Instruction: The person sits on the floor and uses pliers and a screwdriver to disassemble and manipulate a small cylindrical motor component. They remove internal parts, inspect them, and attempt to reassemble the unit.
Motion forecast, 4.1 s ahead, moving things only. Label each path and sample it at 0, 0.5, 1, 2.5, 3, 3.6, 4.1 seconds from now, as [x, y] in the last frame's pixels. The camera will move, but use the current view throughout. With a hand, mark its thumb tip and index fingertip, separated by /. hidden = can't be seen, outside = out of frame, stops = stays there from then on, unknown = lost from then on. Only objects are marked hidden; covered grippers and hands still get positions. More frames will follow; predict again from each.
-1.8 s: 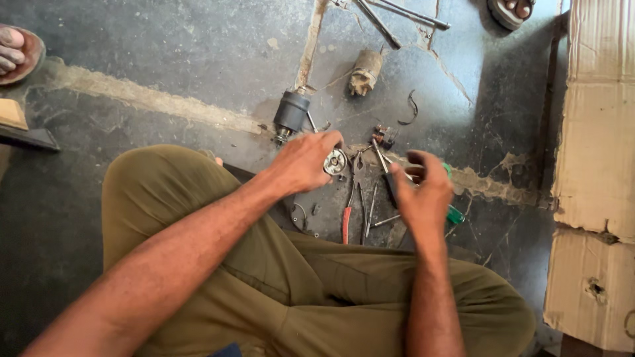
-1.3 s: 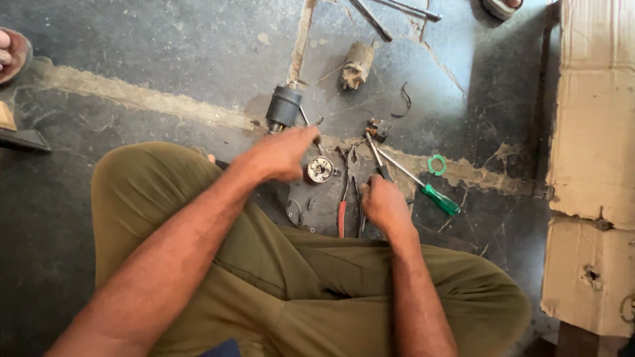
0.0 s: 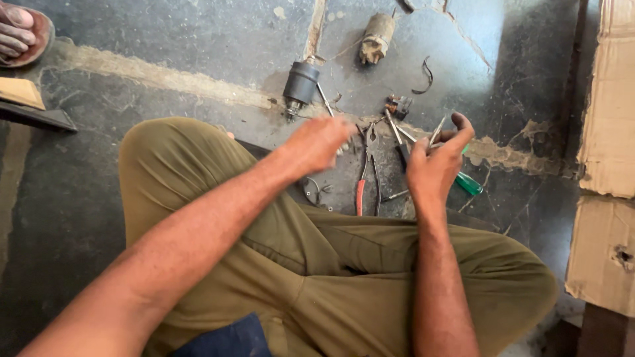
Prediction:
red-handled pliers: [368, 170] [368, 170] [368, 170] [368, 170] [375, 164] [390, 175] [391, 162]
thin metal punch rod: [437, 134] [382, 139] [367, 76] [357, 117] [363, 122] stops
silver socket wrench shaft: [325, 102] [325, 102] [325, 102] [325, 102] [325, 102] [327, 133] hidden
left hand: [334, 150]/[350, 139] [349, 143]/[371, 106] [359, 109]/[355, 103] [330, 112]/[335, 107] [323, 122]/[331, 113] [330, 120]/[331, 118] [338, 117]/[341, 111]
right hand: [424, 139]/[451, 118] [391, 152]/[391, 144] [424, 153]/[438, 158] [365, 190]/[398, 181] [357, 182]/[387, 165] [405, 158]/[397, 167] [423, 154]/[400, 156]

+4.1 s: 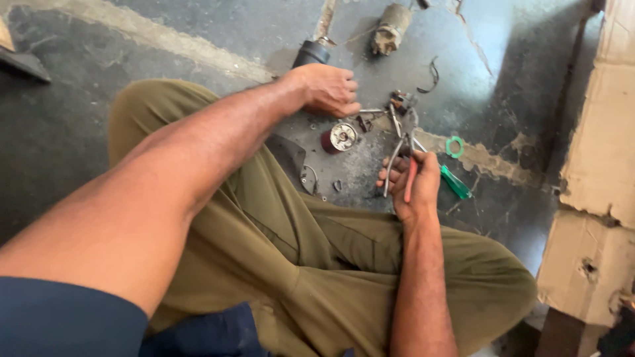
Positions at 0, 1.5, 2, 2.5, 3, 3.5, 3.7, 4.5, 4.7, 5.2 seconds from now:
red-handled pliers: [406, 154] [412, 148] [412, 140] [412, 144] [411, 154] [411, 158] [411, 158] [392, 137] [399, 135] [431, 137]
thin metal punch rod: [369, 111] [368, 94] [378, 83] [374, 108] [368, 114] [368, 114] [369, 115] [369, 123] [374, 122] [374, 120]
left hand: [340, 105]/[343, 100] [366, 87]/[377, 75] [383, 92]/[378, 94] [372, 122]/[366, 114] [369, 127]/[366, 118] [367, 129]/[363, 120] [367, 130]/[362, 122] [366, 135]/[371, 125] [366, 135]/[368, 124] [366, 134]/[373, 117]
right hand: [419, 153]/[397, 153] [426, 149]/[403, 144] [425, 144]/[402, 140] [425, 145]/[403, 141] [426, 150]/[405, 146] [426, 154]/[405, 151] [426, 154]/[406, 152] [398, 178]/[421, 123] [405, 177]/[430, 124] [416, 177]/[455, 131]

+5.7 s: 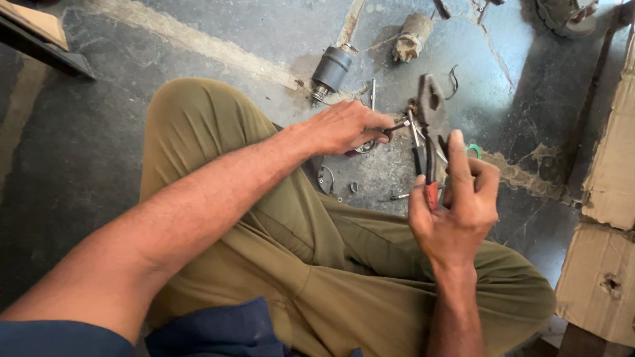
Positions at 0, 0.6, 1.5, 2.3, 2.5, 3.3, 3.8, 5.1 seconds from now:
red-handled pliers: [429, 139] [414, 135] [476, 156] [473, 150] [476, 147] [475, 147] [471, 148] [464, 151]
thin metal punch rod: [391, 129] [390, 130] [399, 113] [395, 120] [396, 114] [392, 118] stops
left hand: [385, 141]/[391, 130] [386, 140]/[395, 131] [393, 130]/[393, 119] [383, 139]/[380, 129] [386, 134]/[383, 124] [388, 139]/[382, 119] stops
right hand: [427, 180]/[457, 135] [422, 178]/[439, 125] [437, 184]/[490, 151] [430, 179]/[474, 154] [430, 178]/[472, 154] stops

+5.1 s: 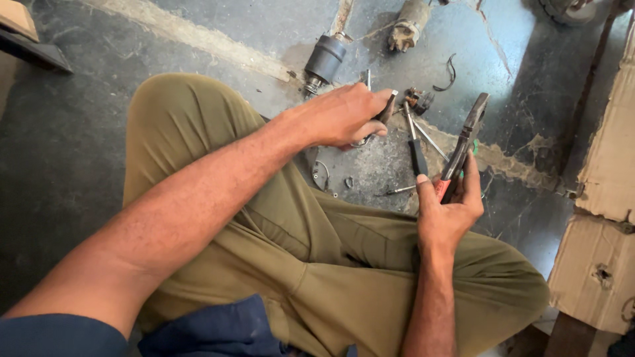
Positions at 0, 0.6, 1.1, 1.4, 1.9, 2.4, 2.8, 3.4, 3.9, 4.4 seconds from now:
red cylindrical motor component: [357, 143] [357, 143] [357, 143] [357, 143] [357, 143] [357, 143] [357, 143] [378, 153] [369, 148] [367, 147]
red-handled pliers: [462, 146] [460, 145] [418, 123] [406, 134] outside [516, 122] [402, 151] [391, 161] stops
thin metal punch rod: [385, 110] [391, 119] [389, 128] [387, 129] [390, 129] [388, 132] [392, 119] [408, 144] [472, 160] [433, 150]
left hand: [385, 133]/[378, 110] [387, 142]/[379, 123] [385, 148]/[381, 136] [384, 149]/[378, 137] [385, 149]/[374, 133] [385, 144]/[380, 138] [375, 139]/[367, 120] [366, 163]/[377, 138] [351, 164]/[382, 143] [374, 138]/[400, 114]
right hand: [422, 177]/[465, 150] [427, 178]/[480, 144] [410, 174]/[438, 113] [405, 181]/[430, 121] [503, 201]/[623, 155] [458, 160]/[519, 126] [387, 174]/[417, 149] [391, 157]/[406, 133] [514, 162]/[497, 163] [455, 146]/[448, 152]

